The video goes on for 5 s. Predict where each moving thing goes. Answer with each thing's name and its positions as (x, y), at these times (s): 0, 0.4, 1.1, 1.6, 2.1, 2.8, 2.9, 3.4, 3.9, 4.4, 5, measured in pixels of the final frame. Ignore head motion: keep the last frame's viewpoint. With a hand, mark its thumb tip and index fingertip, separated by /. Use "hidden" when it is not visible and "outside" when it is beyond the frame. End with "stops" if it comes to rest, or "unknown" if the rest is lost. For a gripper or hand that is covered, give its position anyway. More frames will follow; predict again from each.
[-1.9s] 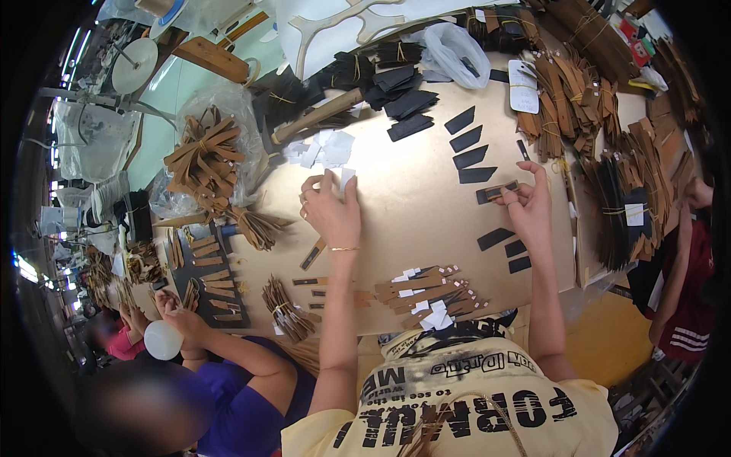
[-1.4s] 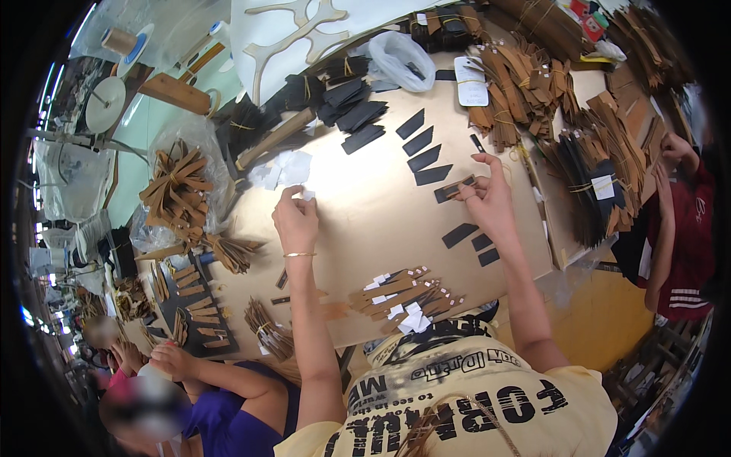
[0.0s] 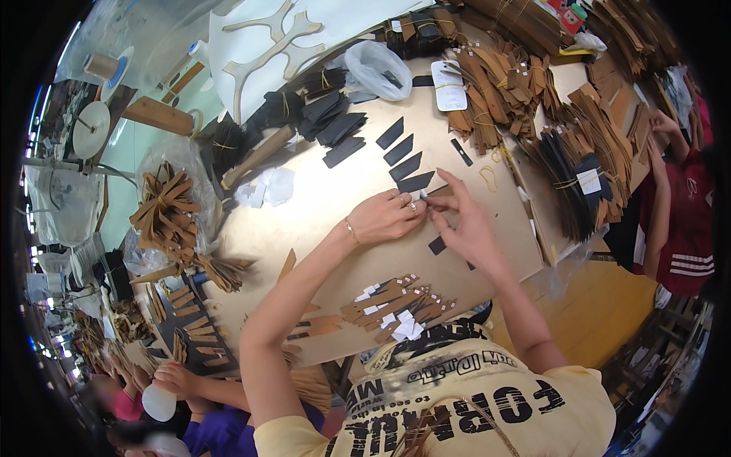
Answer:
brown leather strip with black backing: (435, 194) (431, 198) (412, 235) (383, 286) (384, 285) hidden hidden hidden hidden hidden hidden
small white paper label: (418, 195) (421, 194) (411, 243) (372, 288) (373, 287) hidden hidden hidden hidden hidden hidden
brown leather strip: (287, 265) (287, 265) (288, 268) (289, 270) (308, 245) (397, 232) (399, 231) (409, 237) (444, 252) (437, 249) (435, 246)
left hand: (406, 219)/(422, 210) (381, 237)/(390, 231) (288, 281)/(279, 275) (287, 281)/(280, 276) (313, 257)/(304, 242) (387, 241)/(389, 221) (387, 242)/(391, 225) (391, 249)/(396, 242) (418, 264)/(421, 257) (422, 254)/(418, 249) (421, 252)/(417, 247)
right hand: (438, 216)/(442, 170) (429, 228)/(412, 199) (427, 239)/(431, 230) (390, 288)/(391, 275) (464, 203)/(467, 192) (444, 199)/(445, 181) (442, 211)/(441, 190) (462, 208)/(458, 196) (453, 254)/(450, 235) (455, 239)/(459, 235) (455, 239)/(458, 235)

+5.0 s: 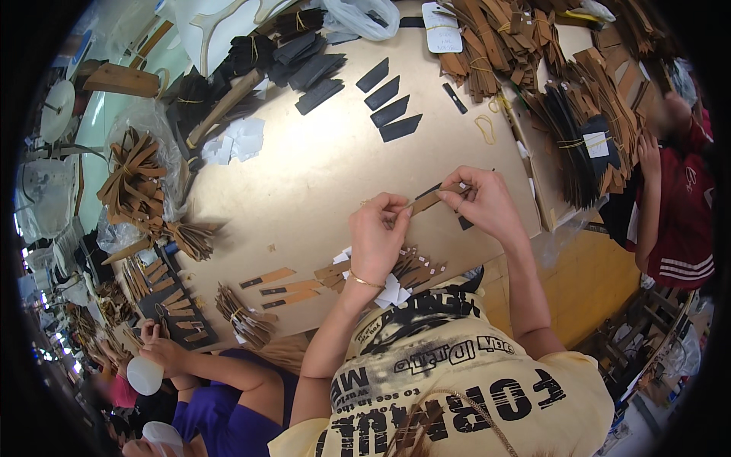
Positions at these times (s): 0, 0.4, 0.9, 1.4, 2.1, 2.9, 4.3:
brown leather strip: (424, 202) (424, 202) (427, 199) (433, 196) (432, 197) (390, 189) (396, 188)
black angled reinforcement piece: (428, 192) (428, 192) (428, 192) (428, 192) (429, 191) hidden (379, 195)
left hand: (408, 208)/(403, 203) (407, 209)/(404, 205) (413, 222)/(418, 204) (413, 223)/(417, 204) (414, 224)/(416, 205) (367, 199)/(360, 185) (242, 145)/(235, 148)
right hand: (446, 195)/(449, 191) (445, 195)/(448, 190) (442, 195)/(446, 189) (460, 185)/(460, 168) (459, 193)/(454, 180) (381, 206)/(380, 185) (398, 184)/(395, 160)

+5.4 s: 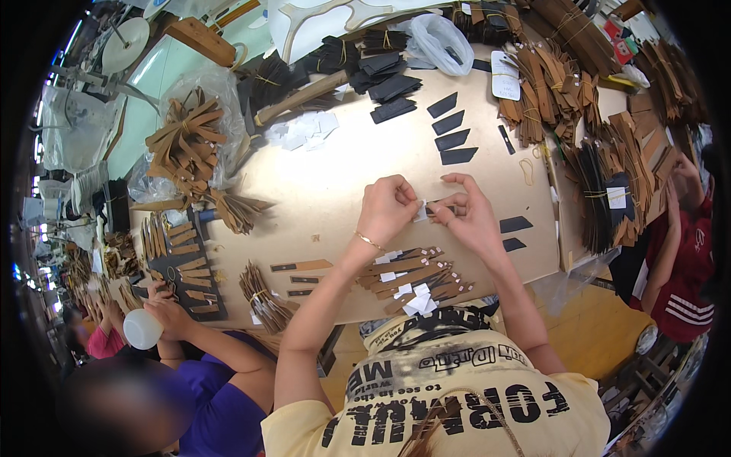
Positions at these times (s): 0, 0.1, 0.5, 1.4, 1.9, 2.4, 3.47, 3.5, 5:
brown leather strip: (437, 208) (438, 207) (439, 205) (398, 264) (404, 260) hidden hidden hidden hidden
black angled reinforcement piece: (435, 207) (437, 201) (438, 201) (402, 260) hidden hidden hidden hidden hidden
small white paper label: (424, 208) (423, 206) (423, 203) (389, 259) (394, 256) hidden hidden hidden hidden
brown leather strip: (302, 266) (302, 266) (302, 266) (302, 266) (302, 260) (339, 223) (458, 242) (457, 241) (449, 204)
black angled reinforcement piece: (515, 225) (515, 225) (515, 225) (515, 225) (515, 225) (515, 224) (473, 189) stops
left hand: (418, 202)/(410, 204) (420, 202)/(412, 204) (411, 195)/(412, 193) (286, 247)/(280, 231) (294, 269)/(288, 267) (323, 241)/(326, 238) (439, 246)/(446, 240) (439, 246)/(445, 240) (437, 204)/(443, 196)
right hand: (436, 207)/(442, 182) (434, 215)/(439, 185) (434, 245)/(419, 204) (422, 264)/(430, 254) (482, 219)/(489, 202) (508, 223)/(519, 211) (479, 213)/(464, 204) (478, 211)/(466, 198) (472, 197)/(468, 177)

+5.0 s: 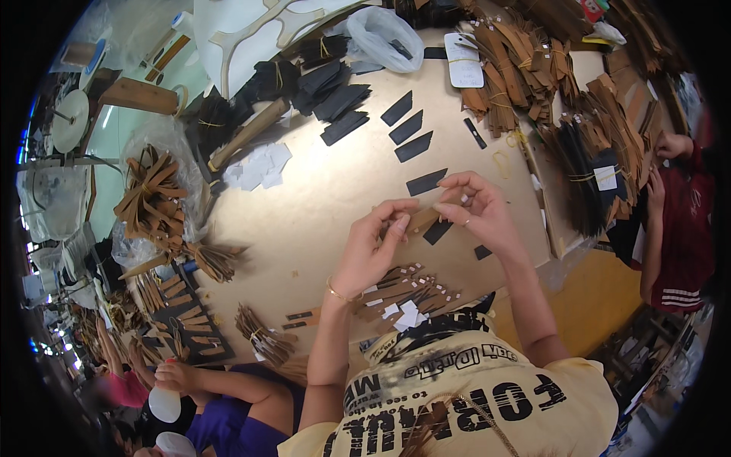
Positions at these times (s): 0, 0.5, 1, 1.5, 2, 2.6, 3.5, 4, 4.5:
brown leather strip: (420, 218) (417, 190) (419, 189) (417, 188) (418, 188) (420, 188) (425, 185) (422, 185) (427, 181)
left hand: (408, 221)/(414, 209) (399, 195)/(391, 189) (400, 195)/(392, 189) (400, 194)/(392, 189) (398, 193)/(392, 190) (403, 203)/(408, 189) (400, 206)/(409, 188) (396, 202)/(405, 183) (403, 197)/(402, 176)
right hand: (444, 207)/(437, 183) (437, 183)/(442, 159) (436, 183)/(448, 153) (434, 180)/(447, 152) (434, 181)/(446, 152) (434, 182)/(447, 153) (448, 178)/(461, 149) (450, 188)/(449, 172) (414, 212)/(414, 191)

